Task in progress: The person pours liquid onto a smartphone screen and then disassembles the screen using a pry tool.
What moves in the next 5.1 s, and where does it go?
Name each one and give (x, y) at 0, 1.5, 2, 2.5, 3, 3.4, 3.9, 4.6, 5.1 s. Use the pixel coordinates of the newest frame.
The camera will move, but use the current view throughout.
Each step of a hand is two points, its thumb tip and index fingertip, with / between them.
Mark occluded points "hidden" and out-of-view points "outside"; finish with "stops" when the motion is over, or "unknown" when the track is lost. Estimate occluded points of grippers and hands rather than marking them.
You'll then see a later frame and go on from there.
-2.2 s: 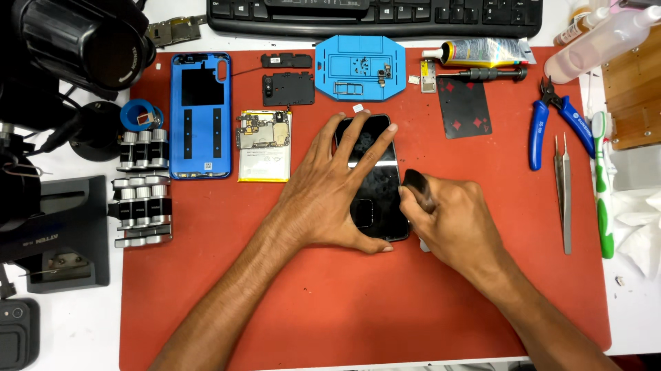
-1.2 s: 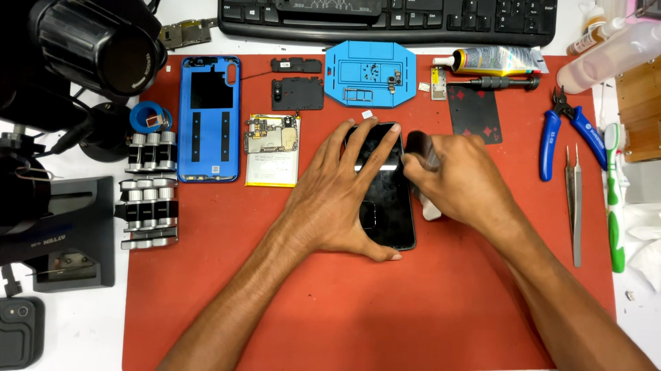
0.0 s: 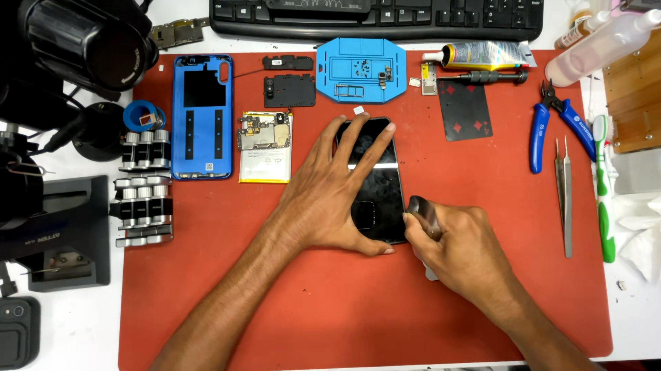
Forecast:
thin flat metal pry tool: (428, 231) (422, 199) (427, 220) (434, 252) (427, 229) (419, 187) (429, 237) (428, 237) (424, 207)
right hand: (411, 218)/(444, 244) (407, 183)/(436, 206) (407, 206)/(434, 229) (412, 240)/(434, 270) (410, 214)/(428, 245) (406, 173)/(435, 198) (412, 223)/(431, 255) (412, 222)/(428, 256) (411, 193)/(439, 215)

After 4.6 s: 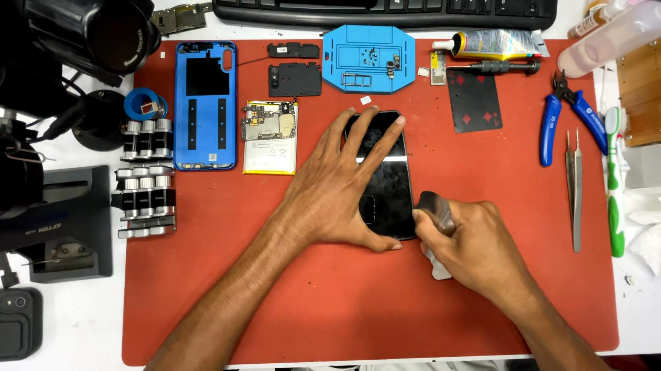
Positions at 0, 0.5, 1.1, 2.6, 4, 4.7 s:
black-screened smartphone: (379, 176) (382, 176) (381, 175) (378, 177) (389, 192) (399, 202)
thin flat metal pry tool: (437, 231) (433, 200) (425, 147) (440, 243) (502, 222) (484, 197)
left hand: (397, 247)/(400, 122) (396, 246)/(399, 120) (395, 247)/(401, 122) (398, 249)/(397, 119) (386, 237)/(436, 185) (407, 247)/(428, 186)
right hand: (421, 215)/(436, 249) (420, 186)/(448, 208) (410, 129)/(440, 153) (420, 230)/(438, 260) (475, 208)/(472, 209) (463, 195)/(474, 205)

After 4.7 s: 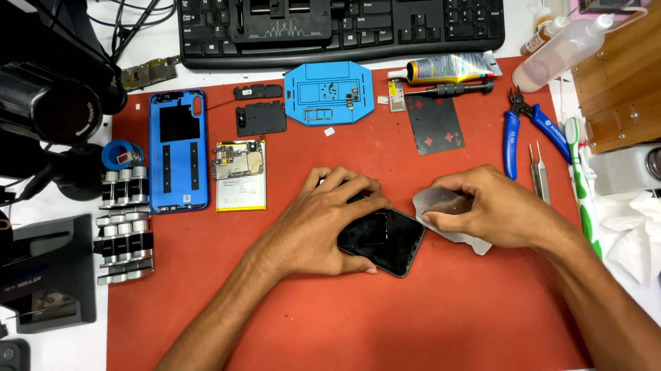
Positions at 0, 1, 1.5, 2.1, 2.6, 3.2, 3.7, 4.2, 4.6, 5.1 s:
black-screened smartphone: (365, 229) (364, 228) (365, 228) (364, 228) (358, 229) (350, 220) stops
thin flat metal pry tool: (450, 216) (435, 203) (440, 211) (458, 225) (468, 223) (449, 241) (443, 239) (441, 233) (440, 225) (437, 216)
left hand: (376, 273)/(390, 211) (376, 275)/(389, 210) (374, 272)/(386, 209) (374, 274)/(385, 209) (384, 269)/(380, 206) (391, 248)/(371, 187) stops
right hand: (430, 216)/(441, 225) (414, 212)/(424, 220) (414, 218)/(422, 220) (430, 228)/(432, 234) (441, 204)/(443, 215) (425, 222)/(426, 237) (422, 223)/(427, 235) (422, 213)/(430, 226) (420, 204)/(425, 214) (417, 192)/(423, 204)

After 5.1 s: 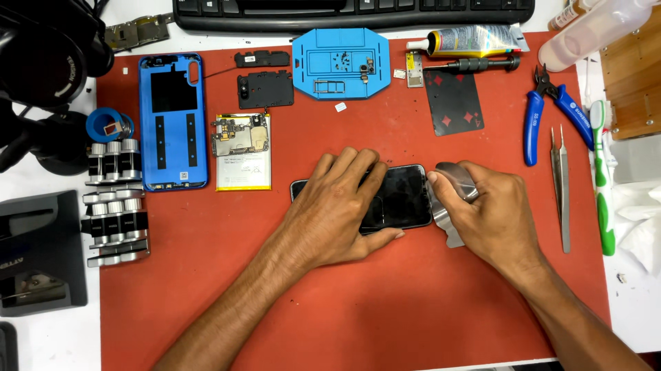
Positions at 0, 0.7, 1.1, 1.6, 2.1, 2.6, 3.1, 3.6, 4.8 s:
thin flat metal pry tool: (452, 201) (450, 173) (453, 193) (455, 217) (455, 213) (450, 191) (452, 211) (450, 203) (452, 204)
right hand: (433, 176)/(438, 188) (430, 148)/(440, 156) (433, 171)/(436, 178) (434, 196)/(444, 211) (434, 188)/(436, 195) (429, 162)/(433, 172) (430, 185)/(440, 203) (429, 173)/(430, 177) (431, 174)/(461, 206)

